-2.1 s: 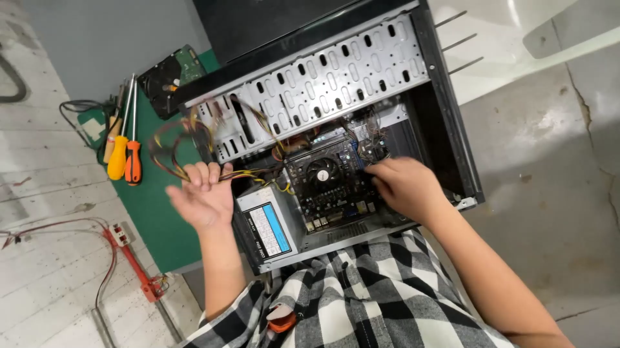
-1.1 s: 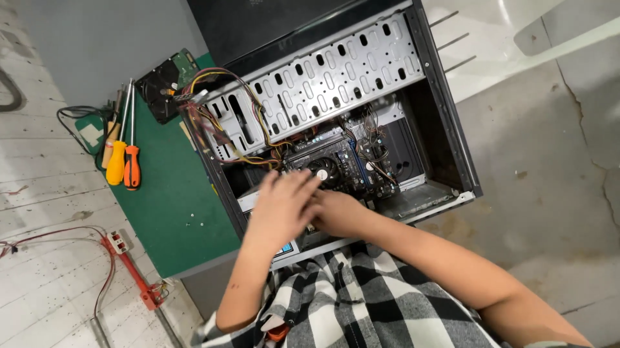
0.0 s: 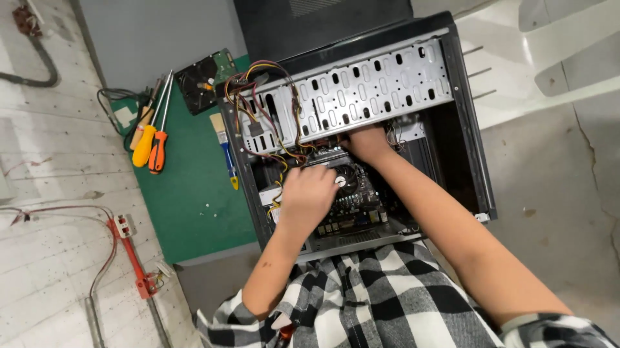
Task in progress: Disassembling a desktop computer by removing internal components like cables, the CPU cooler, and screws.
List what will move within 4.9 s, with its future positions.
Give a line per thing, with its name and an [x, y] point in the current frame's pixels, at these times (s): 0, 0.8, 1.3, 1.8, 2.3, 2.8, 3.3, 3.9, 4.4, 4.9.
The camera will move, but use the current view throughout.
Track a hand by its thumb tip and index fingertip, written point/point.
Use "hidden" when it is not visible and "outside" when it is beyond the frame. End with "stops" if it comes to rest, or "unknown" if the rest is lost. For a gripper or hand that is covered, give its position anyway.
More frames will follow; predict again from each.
left hand: [335, 181]/[327, 180] [365, 185]/[337, 155] [364, 179]/[337, 155] [366, 176]/[338, 158] [367, 179]/[341, 158] [364, 176]/[342, 150] [373, 129]/[372, 130] [372, 131]/[371, 129] stops
right hand: [342, 141]/[345, 128] [342, 136]/[344, 122] [342, 139]/[342, 125] [343, 142]/[340, 129] [339, 143]/[332, 131] [372, 145]/[363, 133] [369, 136]/[379, 123] [360, 135]/[369, 128] [366, 146]/[373, 136] [380, 140]/[379, 141]

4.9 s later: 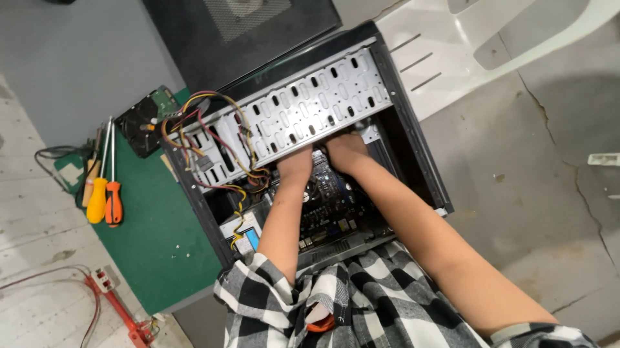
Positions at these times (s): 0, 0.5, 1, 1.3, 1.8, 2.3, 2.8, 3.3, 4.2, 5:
thick multicolored cable with 24-pin connector: hidden hidden hidden hidden hidden [297, 158] [287, 161] [285, 162] [307, 192] [184, 170]
left hand: [323, 146]/[320, 139] [325, 149]/[322, 140] [316, 144]/[311, 132] [317, 140]/[311, 128] [317, 142]/[310, 127] [313, 200]/[301, 185] [311, 172]/[292, 171] [315, 177]/[294, 170] [324, 214]/[302, 167] [194, 176]/[204, 155]
right hand: [333, 149]/[333, 149] [331, 146]/[330, 150] [323, 152]/[329, 149] [329, 158]/[332, 153] [325, 157]/[329, 155] [297, 141]/[297, 136] [279, 153]/[277, 146] [278, 159]/[275, 150] [320, 209]/[322, 193] [335, 159]/[316, 160]

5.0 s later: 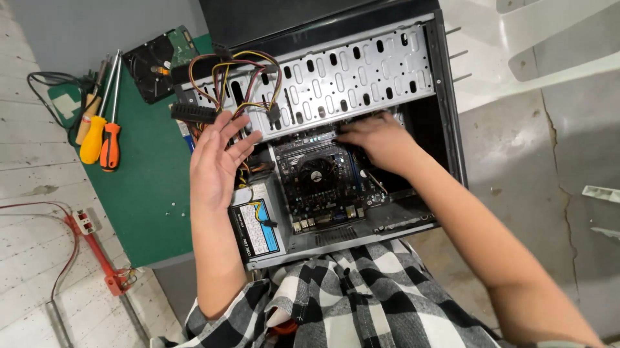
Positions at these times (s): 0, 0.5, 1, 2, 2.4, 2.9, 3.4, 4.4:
thick multicolored cable with 24-pin connector: [201, 126] [198, 130] [201, 128] [202, 123] [203, 123] [199, 120] [200, 120] [217, 117]
thin front-panel wire bundle: [373, 174] [373, 174] [373, 174] [372, 158] [373, 158] [375, 158] [376, 153] [383, 152]
left hand: [215, 134]/[227, 113] [220, 139]/[224, 119] [229, 144]/[229, 121] [231, 143]/[230, 118] [235, 144]/[232, 118] [238, 141]/[223, 111] [233, 143]/[224, 113] [249, 159]/[241, 134]
right hand: [361, 144]/[341, 141] [375, 136]/[362, 134] [378, 146]/[388, 131] [384, 192]/[397, 194] [384, 189]/[395, 193] [382, 198]/[395, 195] [384, 150]/[389, 140] [391, 151]/[387, 145]

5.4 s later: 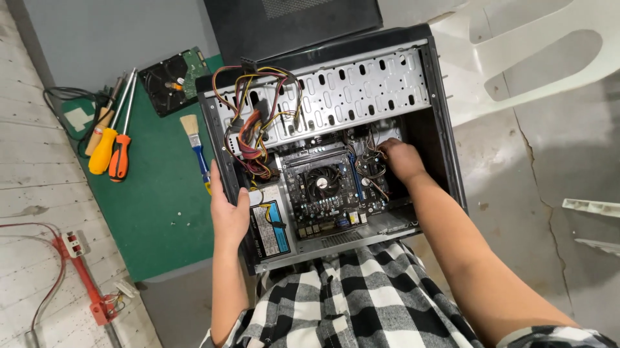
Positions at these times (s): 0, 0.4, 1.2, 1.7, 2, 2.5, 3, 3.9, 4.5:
left hand: [241, 191]/[210, 160] [240, 190]/[210, 160] [215, 222]/[237, 224] [171, 229]/[170, 227] [257, 176]/[264, 171] [378, 168]/[377, 168] [372, 165]/[371, 165] [372, 166]/[370, 159] [379, 167]/[369, 166]
right hand: [384, 154]/[382, 149] [386, 156]/[386, 150] [338, 221]/[327, 203] [430, 171]/[436, 144] [438, 162]/[460, 138] [437, 170]/[455, 138] [433, 164]/[456, 136] [379, 160]/[378, 161] [380, 165]/[377, 162]

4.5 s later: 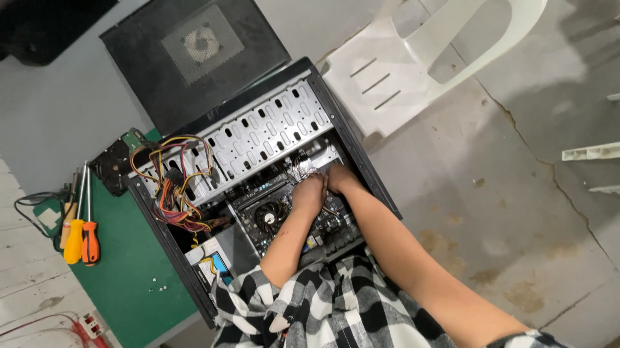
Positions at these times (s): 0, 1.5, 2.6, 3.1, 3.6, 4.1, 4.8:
thin front-panel wire bundle: [312, 173] [310, 173] [307, 161] [317, 170] [315, 174] [313, 178] [300, 186]
left hand: [325, 185]/[317, 186] [319, 187]/[320, 185] [324, 165]/[327, 163] [312, 174]/[315, 179] [310, 169]/[314, 174] [324, 194]/[316, 179] [326, 181]/[325, 181]
right hand: [329, 182]/[328, 179] [335, 186]/[333, 181] [324, 171]/[326, 166] [324, 174]/[321, 172] [314, 166]/[326, 171] [326, 170]/[328, 172] [330, 180]/[331, 179]

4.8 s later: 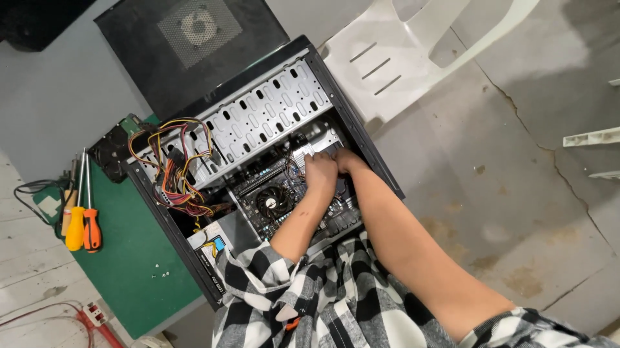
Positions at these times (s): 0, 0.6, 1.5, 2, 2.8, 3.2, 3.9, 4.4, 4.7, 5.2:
left hand: [329, 165]/[328, 165] [325, 164]/[325, 163] [333, 169]/[323, 172] [326, 166]/[325, 171] [327, 168]/[323, 172] [326, 167]/[326, 172] [331, 162]/[335, 152] [355, 188]/[355, 196] [358, 186]/[355, 192] [353, 192]/[351, 199]
right hand: [332, 165]/[333, 164] [328, 170]/[332, 168] [336, 166]/[338, 163] [336, 165]/[335, 165] [336, 167]/[338, 167] [335, 167]/[339, 168] [334, 164]/[336, 163] [383, 196]/[374, 190] stops

